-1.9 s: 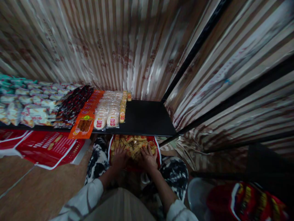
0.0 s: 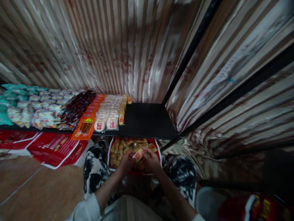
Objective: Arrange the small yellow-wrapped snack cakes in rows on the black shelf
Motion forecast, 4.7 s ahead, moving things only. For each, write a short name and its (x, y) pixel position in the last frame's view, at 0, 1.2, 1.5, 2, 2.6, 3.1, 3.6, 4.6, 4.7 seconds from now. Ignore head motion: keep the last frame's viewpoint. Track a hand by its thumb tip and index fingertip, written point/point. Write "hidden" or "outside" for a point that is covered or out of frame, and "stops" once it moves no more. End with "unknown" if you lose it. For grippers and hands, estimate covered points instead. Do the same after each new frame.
small yellow-wrapped snack cake: (139, 155) (139, 154) (139, 155) (139, 149) (148, 141) (148, 135) (143, 122) (132, 99) (132, 99)
left hand: (135, 160)/(136, 155) (136, 159)/(137, 153) (135, 158)/(136, 153) (136, 153)/(137, 148) (145, 144)/(146, 141) (145, 139)/(146, 136) (142, 126)/(141, 123) unknown

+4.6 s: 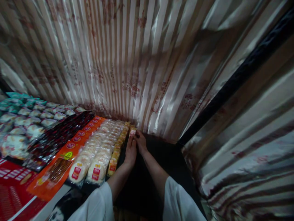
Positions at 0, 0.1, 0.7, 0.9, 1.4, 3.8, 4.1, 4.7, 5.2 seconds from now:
small yellow-wrapped snack cake: hidden hidden hidden hidden hidden hidden hidden outside (126, 208)
right hand: (133, 135)/(134, 131) (132, 134)/(133, 130) (133, 134)/(133, 131) (133, 134)/(133, 131) (132, 134)/(134, 130) outside outside/(111, 213) outside (128, 218)/(128, 202)

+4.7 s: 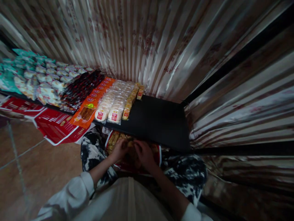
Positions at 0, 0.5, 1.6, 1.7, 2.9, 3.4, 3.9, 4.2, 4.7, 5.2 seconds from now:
small yellow-wrapped snack cake: (130, 144) (140, 131) (142, 95) (141, 94) (140, 96) stops
small yellow-wrapped snack cake: hidden hidden hidden hidden hidden hidden (123, 137) (127, 138) (131, 131) (142, 117)
left hand: (128, 148)/(128, 143) (140, 135)/(138, 132) (142, 103)/(141, 100) (143, 103)/(141, 99) (123, 141)/(127, 139) (122, 140)/(125, 138) (122, 141)/(123, 133) (123, 143)/(125, 136) (130, 137)/(130, 135) (136, 128)/(134, 123)
right hand: (136, 145)/(133, 142) (141, 137)/(141, 132) (142, 100)/(142, 97) (141, 99)/(142, 96) (130, 139)/(127, 140) (127, 138)/(124, 136) (128, 141)/(125, 137) (132, 139)/(130, 137) (137, 131)/(134, 129) (142, 120)/(141, 119)

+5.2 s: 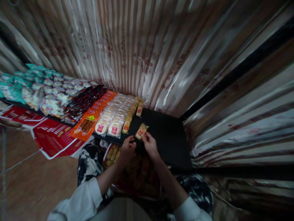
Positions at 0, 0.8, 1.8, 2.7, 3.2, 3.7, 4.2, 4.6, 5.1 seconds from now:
small yellow-wrapped snack cake: (142, 131) (138, 115) stops
small yellow-wrapped snack cake: hidden hidden hidden hidden (118, 158) (123, 153) (129, 145) (137, 133) (137, 118)
right hand: (141, 134)/(140, 133) (139, 115)/(140, 113) (141, 118)/(141, 116) (125, 163)/(121, 155) (125, 159)/(124, 154) (131, 156)/(131, 156) (135, 152)/(135, 149) (140, 136)/(139, 134) (138, 121)/(139, 120)

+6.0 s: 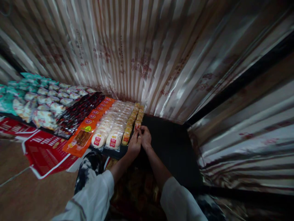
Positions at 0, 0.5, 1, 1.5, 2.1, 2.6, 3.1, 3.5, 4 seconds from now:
small yellow-wrapped snack cake: hidden hidden hidden hidden hidden (139, 156) (139, 139) (137, 131) (136, 129)
left hand: (139, 137)/(139, 130) (132, 166)/(137, 167) (116, 170)/(118, 164) (114, 168)/(118, 161) (121, 184)/(130, 171) (131, 160)/(132, 147) (137, 154)/(138, 142) (137, 145)/(138, 136) (137, 142)/(137, 134)
right hand: (138, 128)/(139, 128) (144, 151)/(141, 150) (122, 171)/(118, 168) (122, 169)/(118, 167) (127, 187)/(125, 176) (139, 161)/(137, 157) (139, 142)/(140, 138) (138, 135)/(139, 131) (138, 132)/(141, 127)

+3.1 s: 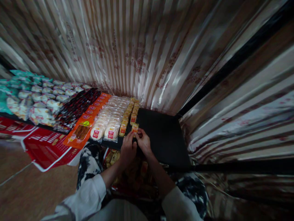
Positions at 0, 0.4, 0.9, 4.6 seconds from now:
small yellow-wrapped snack cake: (135, 130) (133, 123) (132, 121) (133, 116)
left hand: (134, 143)/(134, 133) (134, 135)/(134, 127) (134, 132)/(134, 126) (136, 127)/(135, 121)
right hand: (135, 133)/(136, 130) (134, 126)/(135, 123) (134, 124)/(137, 119) (143, 108)/(139, 107)

